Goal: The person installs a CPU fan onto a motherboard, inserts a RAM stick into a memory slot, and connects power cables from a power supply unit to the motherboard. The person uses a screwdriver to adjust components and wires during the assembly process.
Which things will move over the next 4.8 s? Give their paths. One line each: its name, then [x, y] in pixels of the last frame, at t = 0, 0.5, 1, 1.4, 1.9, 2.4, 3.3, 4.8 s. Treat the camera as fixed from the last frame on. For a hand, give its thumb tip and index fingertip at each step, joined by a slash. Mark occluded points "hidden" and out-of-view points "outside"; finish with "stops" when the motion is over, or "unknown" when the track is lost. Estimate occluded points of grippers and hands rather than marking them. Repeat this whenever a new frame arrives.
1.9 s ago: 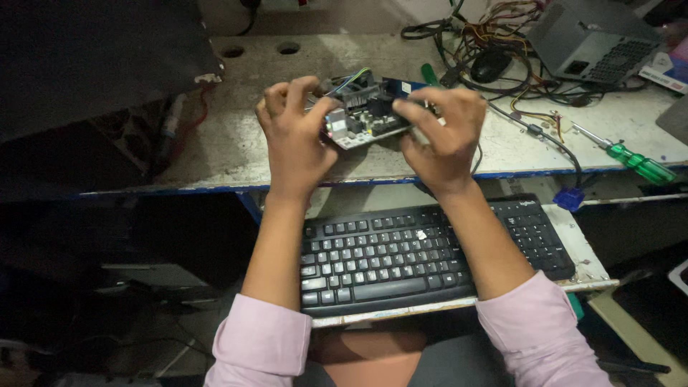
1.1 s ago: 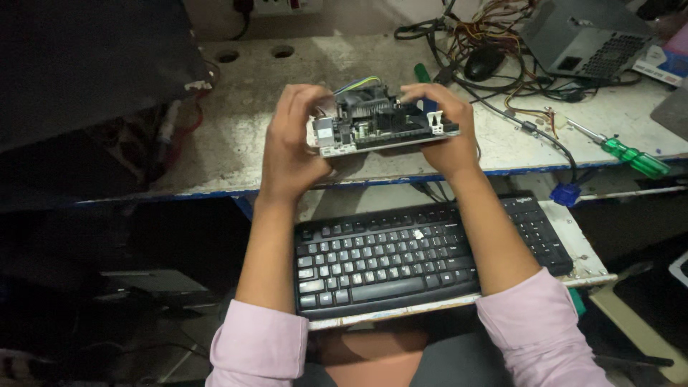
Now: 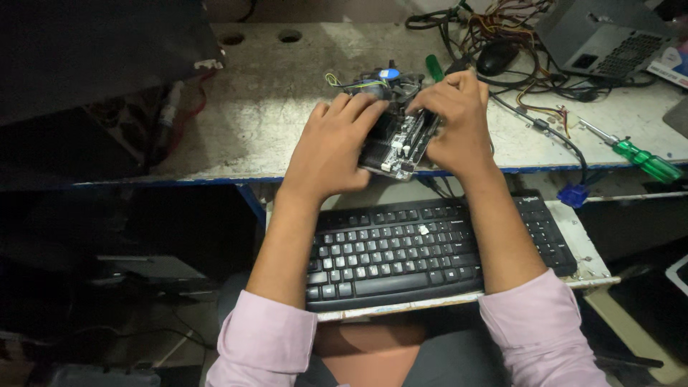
motherboard with CPU fan and RAM stick: [387, 127] [384, 129] [383, 130] [383, 128] [377, 114] [378, 119] stops
left hand: [365, 165]/[383, 102] [361, 169]/[382, 104] [362, 163]/[383, 111] [354, 161]/[382, 114] [383, 165]/[397, 99] [374, 167]/[404, 105] [371, 166]/[393, 97] [388, 165]/[398, 93]
right hand: [409, 128]/[412, 112] [406, 133]/[409, 120] [407, 139]/[410, 126] [427, 137]/[420, 124] [426, 128]/[421, 123] [422, 125]/[414, 115] [413, 125]/[408, 118] [410, 127]/[414, 120]

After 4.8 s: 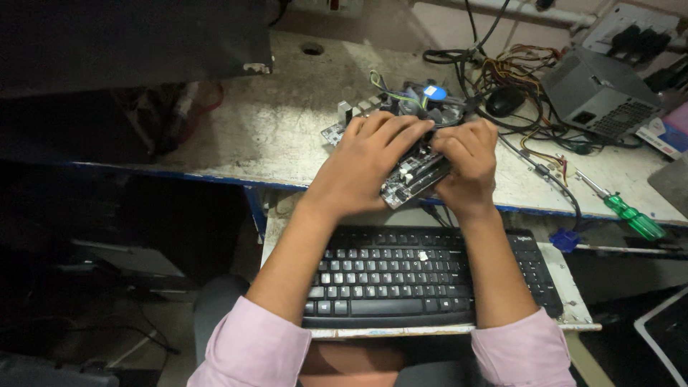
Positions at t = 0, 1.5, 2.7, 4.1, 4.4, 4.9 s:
motherboard with CPU fan and RAM stick: [400, 145] [382, 146] [387, 153] stops
left hand: [406, 186]/[429, 121] [293, 114]/[297, 90] [388, 186]/[385, 146] [387, 187]/[381, 151] [382, 189]/[380, 156] [367, 201]/[363, 153]
right hand: [430, 154]/[436, 148] [386, 177]/[394, 161] [398, 154]/[402, 136] [396, 156]/[401, 139] stops

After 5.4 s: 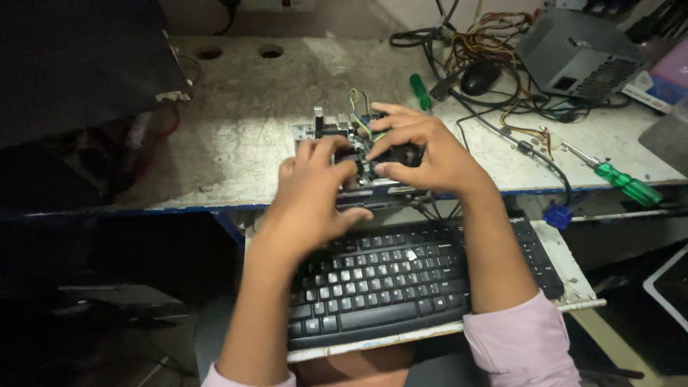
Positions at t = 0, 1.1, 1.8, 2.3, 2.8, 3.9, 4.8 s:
motherboard with CPU fan and RAM stick: [363, 159] [367, 167] [368, 170] [372, 160] [376, 166] [357, 113] [362, 110]
left hand: [364, 224]/[349, 186] [360, 222]/[360, 191] [357, 218]/[362, 187] [336, 145]/[314, 122] [351, 144]/[308, 125] [357, 131]/[288, 41] [363, 125]/[309, 66]
right hand: [382, 175]/[373, 159] [398, 174]/[384, 160] [399, 178]/[385, 162] [398, 166]/[399, 101] [398, 177]/[401, 119] [365, 164]/[447, 56] [389, 160]/[434, 59]

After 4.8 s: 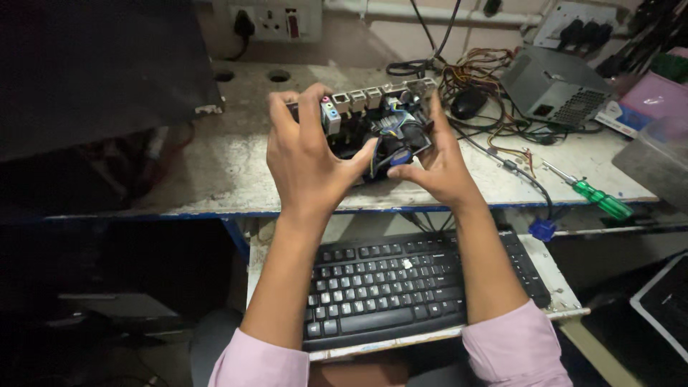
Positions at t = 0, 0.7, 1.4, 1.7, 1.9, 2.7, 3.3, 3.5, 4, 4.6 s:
motherboard with CPU fan and RAM stick: [368, 131] [358, 123] [354, 128] [352, 131] [350, 126] [358, 163] [355, 169] stops
left hand: [369, 143]/[325, 93] [364, 130]/[301, 90] [368, 144]/[297, 107] [363, 145]/[299, 110] [359, 144]/[299, 106] [354, 138]/[288, 105] [349, 146]/[304, 120] [348, 148]/[301, 121] [349, 149]/[300, 120] [358, 162]/[288, 114]
right hand: [391, 176]/[430, 88] [388, 163]/[404, 116] [423, 156]/[422, 118] [419, 157]/[416, 119] [419, 151]/[417, 116] [415, 142]/[407, 145] [410, 142]/[401, 152] [409, 153]/[398, 152] [406, 162]/[394, 161] [399, 157]/[388, 149]

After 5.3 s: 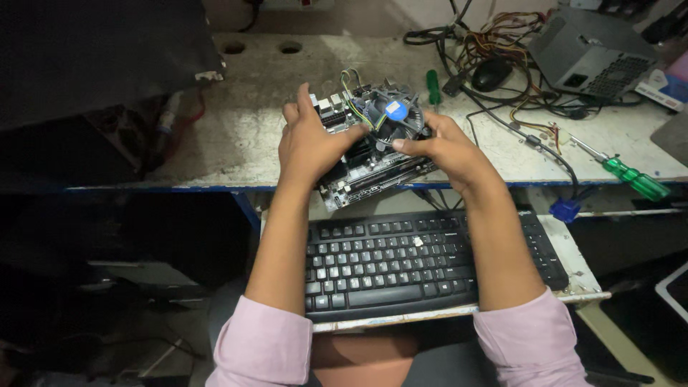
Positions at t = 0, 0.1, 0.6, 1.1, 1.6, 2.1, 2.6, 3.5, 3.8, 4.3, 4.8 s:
motherboard with CPU fan and RAM stick: [368, 143] [367, 144] [368, 143] [367, 141] [369, 104] [383, 90] [377, 95] [380, 105] [373, 101] [363, 111] [351, 120]
left hand: [365, 134]/[299, 84] [365, 133]/[300, 83] [365, 132]/[303, 81] [363, 131]/[300, 80] [368, 90]/[301, 44] [371, 102]/[320, 53] [365, 107]/[322, 78] [371, 115]/[340, 73] [353, 121]/[348, 60] [383, 140]/[399, 80] [375, 135]/[386, 92]
right hand: [396, 149]/[391, 126] [396, 149]/[393, 125] [388, 147]/[391, 120] [379, 149]/[391, 119] [397, 127]/[422, 71] [397, 147]/[468, 61] [390, 141]/[454, 71] [429, 128]/[430, 95] [420, 128]/[436, 90] [409, 136]/[414, 92] [410, 136]/[406, 97]

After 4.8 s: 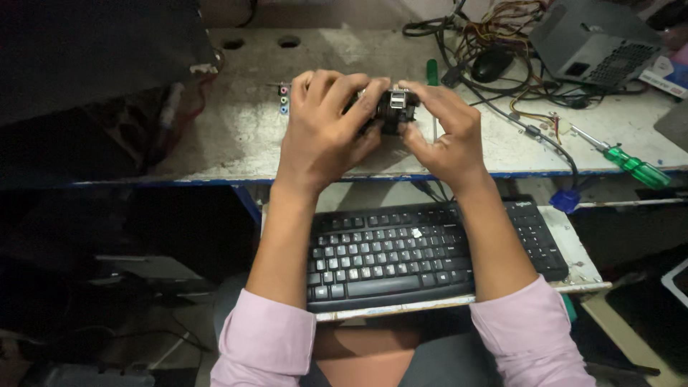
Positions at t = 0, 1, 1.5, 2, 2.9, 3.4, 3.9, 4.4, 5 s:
motherboard with CPU fan and RAM stick: [349, 108] [352, 106] [403, 92] [368, 86] [363, 125] [358, 123] [360, 124] [369, 123] [367, 122]
left hand: [374, 124]/[385, 79] [377, 121]/[383, 78] [380, 104]/[341, 61] [288, 63]/[292, 46] [312, 96]/[313, 71] [310, 84]/[313, 86] [312, 91]/[314, 84] [326, 105]/[324, 86] [316, 90]/[323, 81]
right hand: [409, 124]/[405, 84] [398, 118]/[406, 78] [399, 136]/[420, 89] [413, 100]/[444, 63] [377, 136]/[376, 122] [400, 128]/[396, 114] [403, 115]/[409, 92] [392, 120]/[393, 94] [412, 107]/[407, 87]

